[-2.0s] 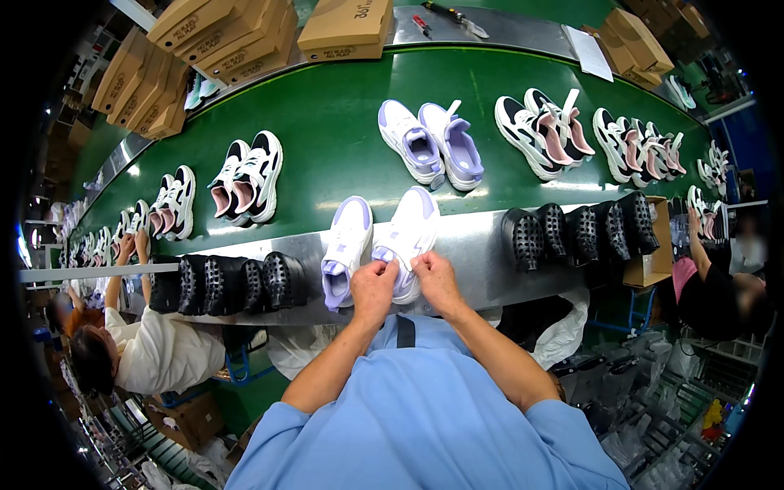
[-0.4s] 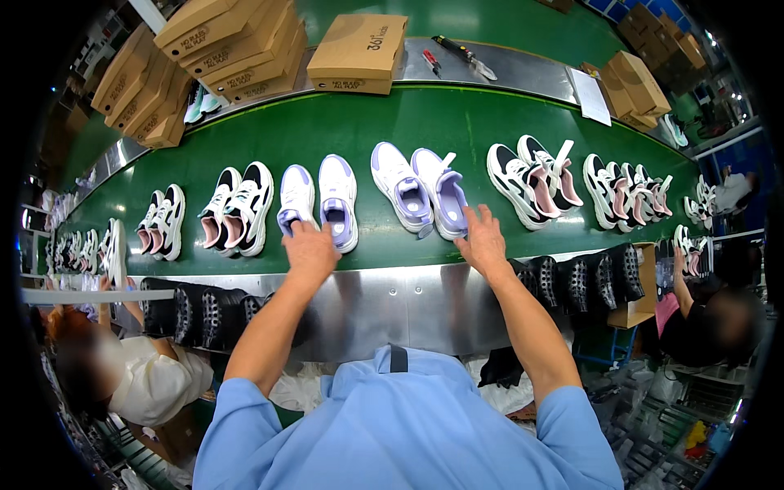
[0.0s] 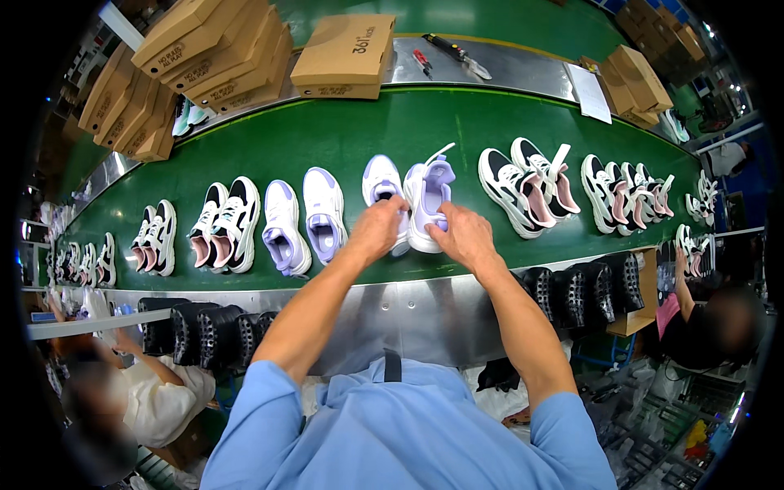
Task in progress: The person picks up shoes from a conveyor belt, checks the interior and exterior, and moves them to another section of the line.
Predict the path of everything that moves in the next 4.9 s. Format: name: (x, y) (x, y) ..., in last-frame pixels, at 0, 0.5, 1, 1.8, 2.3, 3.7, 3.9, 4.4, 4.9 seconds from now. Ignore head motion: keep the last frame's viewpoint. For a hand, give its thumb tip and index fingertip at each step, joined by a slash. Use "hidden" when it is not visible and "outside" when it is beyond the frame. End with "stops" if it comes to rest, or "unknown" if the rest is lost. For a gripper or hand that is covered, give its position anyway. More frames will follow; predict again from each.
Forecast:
white and lavender sneaker, left foot: (385, 202) (366, 295) (377, 302) stops
white and lavender sneaker, right foot: (428, 205) (417, 270) (420, 295) (424, 304) (443, 301) (424, 311) (428, 306) (428, 305) (425, 312)
black perforated shoe insert: hidden hidden (577, 303) (444, 329) (446, 310) hidden hidden hidden hidden
left hand: (398, 216)/(402, 209) (374, 312)/(375, 302) (409, 292)/(402, 282) (426, 301)/(420, 296) (439, 324)/(430, 280) (413, 341)/(409, 326) (433, 336)/(439, 322) (427, 344)/(426, 338) (414, 336)/(401, 339)
right hand: (430, 231)/(442, 218) (420, 312)/(429, 302) (565, 321)/(584, 319) (450, 343)/(465, 344) (449, 322)/(463, 312) (431, 332)/(440, 323) (424, 331)/(438, 331) (418, 334)/(432, 330) (421, 335)/(425, 339)

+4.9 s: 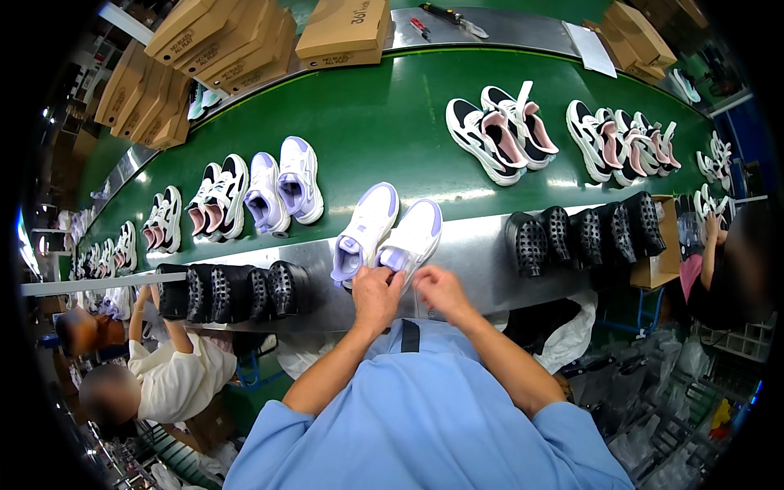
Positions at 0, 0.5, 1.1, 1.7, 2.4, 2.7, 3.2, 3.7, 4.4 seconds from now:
white and lavender sneaker, left foot: (365, 233) (365, 233) (365, 233) (376, 227) (377, 230) (368, 224) (321, 161) (310, 169) (310, 169)
white and lavender sneaker, right foot: (409, 245) (410, 251) (414, 251) (417, 246) (422, 225) (411, 221) (358, 159) (343, 162) (343, 162)
black, white and pink sneaker, left foot: (484, 141) (484, 141) (484, 141) (484, 141) (484, 141) (484, 141) (484, 141) (438, 176) (399, 252)
black, white and pink sneaker, right foot: (518, 125) (518, 125) (518, 125) (518, 125) (518, 125) (518, 125) (513, 121) (480, 169) (434, 232)
left hand: (403, 274)/(392, 280) (395, 267)/(394, 278) (397, 268)/(397, 277) (401, 269)/(393, 264) (375, 279)/(380, 267) (418, 286)/(411, 264) (354, 199)/(345, 181) (405, 205)/(390, 187) (385, 242)/(372, 202)
right hand: (410, 273)/(417, 280) (410, 248)/(420, 259) (416, 266)/(420, 279) (429, 274)/(440, 272) (428, 250)/(440, 249) (425, 252)/(436, 244) (506, 162)/(529, 147) (461, 179)/(471, 167) (573, 250)/(586, 253)

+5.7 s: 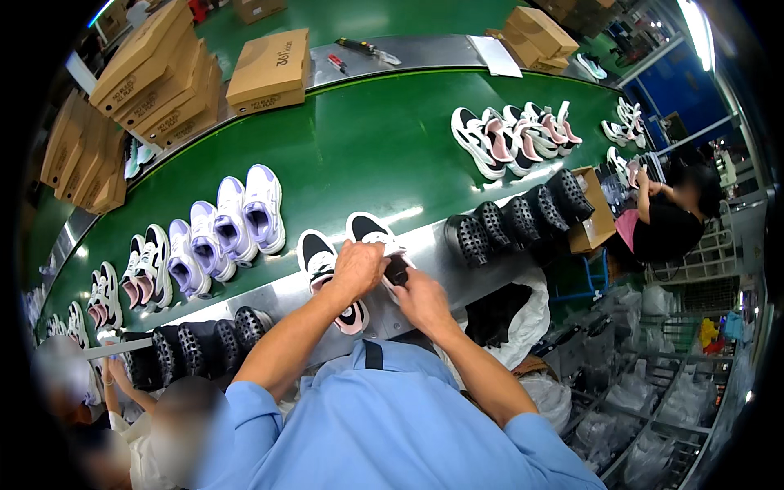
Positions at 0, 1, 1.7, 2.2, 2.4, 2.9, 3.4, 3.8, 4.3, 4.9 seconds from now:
black, white and pink sneaker, left foot: (331, 281) (353, 264) (352, 259) (352, 259) (352, 259) (357, 258) (355, 273) stops
black, white and pink sneaker, right foot: (381, 254) (396, 251) (392, 247) (399, 248) stops
black perforated shoe insert: hidden hidden (160, 359) (340, 306) (354, 312) (382, 300) hidden hidden hidden hidden
left hand: (388, 269)/(379, 250) (356, 295)/(346, 271) (176, 371)/(156, 377) (328, 288)/(308, 266) (348, 272)/(342, 267) (354, 265)/(353, 253) (348, 277)/(353, 271) (356, 305)/(337, 272) (343, 307)/(334, 285) (365, 317)/(363, 311)
right hand: (401, 285)/(410, 273) (397, 280)/(415, 271) (358, 312)/(367, 305) (352, 311)/(346, 309) (363, 329)/(372, 301) (395, 313)/(414, 301) (367, 290)/(368, 285) (367, 279)/(362, 252) (343, 293)/(341, 282) (354, 264)/(361, 272)

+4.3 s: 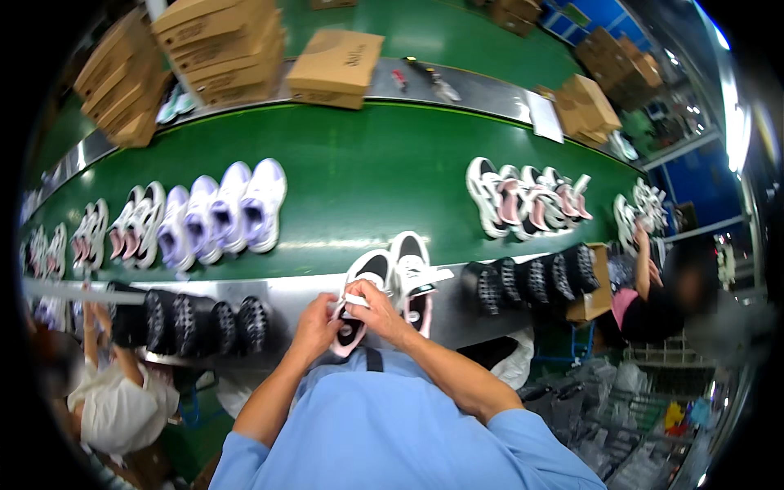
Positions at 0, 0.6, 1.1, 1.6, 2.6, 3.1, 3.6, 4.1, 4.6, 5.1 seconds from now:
black, white and pink sneaker, left foot: (361, 298) (362, 296) (361, 310) (352, 315) (335, 321) (347, 325) (346, 296) stops
black, white and pink sneaker, right foot: (413, 282) (413, 282) (413, 282) (413, 282) (413, 282) (413, 282) (412, 287) (410, 290) (406, 289) (397, 290)
left hand: (342, 321)/(339, 299) (364, 338)/(363, 331) (348, 341)/(335, 319) (319, 328)/(323, 289) (315, 325)/(336, 291) (316, 351)/(313, 314) (356, 337)/(343, 338) (416, 306)/(403, 309) (394, 312)/(393, 306) (394, 323)/(386, 321)
right hand: (350, 310)/(349, 299) (367, 285)/(369, 293) (368, 297)/(370, 295) (369, 324)/(373, 316) (345, 331)/(358, 325) (367, 301)/(379, 298) (416, 318)/(425, 319) (398, 318)/(405, 323) (403, 317)/(416, 319) (397, 321)/(405, 323)

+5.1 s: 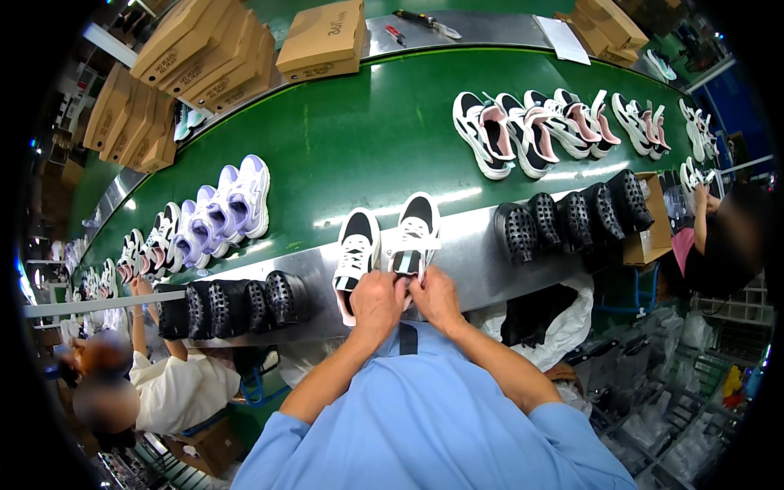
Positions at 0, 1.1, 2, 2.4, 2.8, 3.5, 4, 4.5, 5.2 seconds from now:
black, white and pink sneaker, left foot: (355, 262) (355, 262) (355, 262) (364, 259) (363, 260) (373, 252) (322, 192) (288, 194) (288, 194)
black, white and pink sneaker, right foot: (414, 245) (415, 254) (418, 250) (421, 253) (399, 245) (413, 245) (362, 184) (322, 179) (322, 179)
black, white and pink sneaker, left foot: (483, 135) (483, 135) (483, 135) (483, 135) (483, 135) (483, 135) (483, 135) (466, 136) (409, 246)
black, white and pink sneaker, right foot: (524, 135) (524, 135) (524, 135) (524, 135) (524, 135) (524, 135) (524, 135) (498, 126) (444, 223)
left hand: (405, 281)/(396, 280) (401, 278)/(402, 284) (407, 278)/(402, 273) (376, 316)/(372, 303) (384, 319)/(374, 304) (410, 321)/(410, 292) (358, 233)/(346, 219) (339, 250)/(331, 238) (415, 240)/(395, 196)
right hand: (414, 278)/(424, 280) (423, 266)/(429, 273) (423, 285)/(436, 274) (427, 283)/(438, 280) (390, 286)/(395, 273) (432, 275)/(434, 259) (512, 184)/(522, 175) (492, 152)/(498, 149) (429, 262)/(438, 258)

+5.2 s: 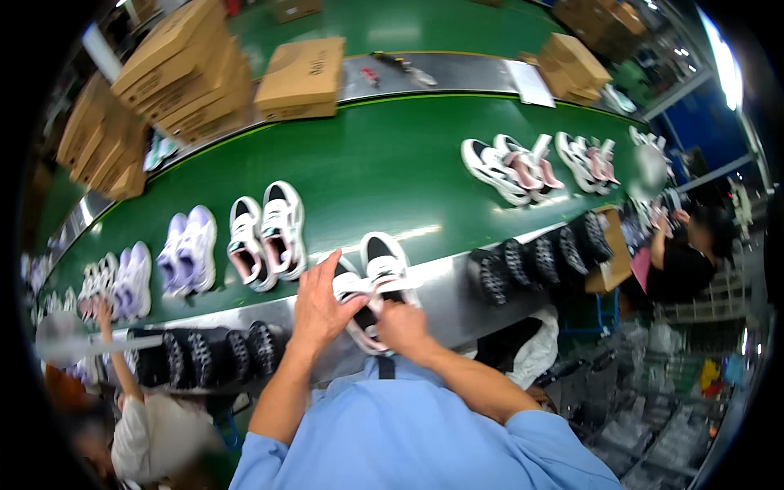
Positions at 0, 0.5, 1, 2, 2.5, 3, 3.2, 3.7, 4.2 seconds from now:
black, white and pink sneaker, left foot: (358, 306) (349, 310) (349, 310) (349, 310) (349, 310) (346, 309) (364, 291) (357, 297) (357, 297)
black, white and pink sneaker, right foot: (391, 282) (387, 289) (394, 294) (409, 294) (419, 288) (412, 289) (407, 289) (397, 299) (393, 302)
black perforated shoe insert: hidden (572, 253) (566, 252) (426, 315) (421, 301) hidden hidden hidden hidden
black perforated shoe insert: hidden hidden hidden hidden hidden (182, 359) (182, 359) (183, 361) (335, 307)
left hand: (362, 301)/(341, 258) (370, 296)/(377, 273) (376, 293)/(372, 288) (404, 294)/(406, 289) (415, 316)/(395, 276) (365, 342)/(353, 331) (368, 326)/(373, 320) (192, 380)/(173, 380) (323, 357)/(292, 339)
right hand: (380, 318)/(388, 313) (565, 271)/(590, 266) (564, 281)/(580, 277) (435, 312)/(449, 322) (427, 312)/(440, 301) (421, 301)/(432, 294) (416, 303)/(429, 292) (404, 349)/(417, 348) (334, 333)/(333, 315)

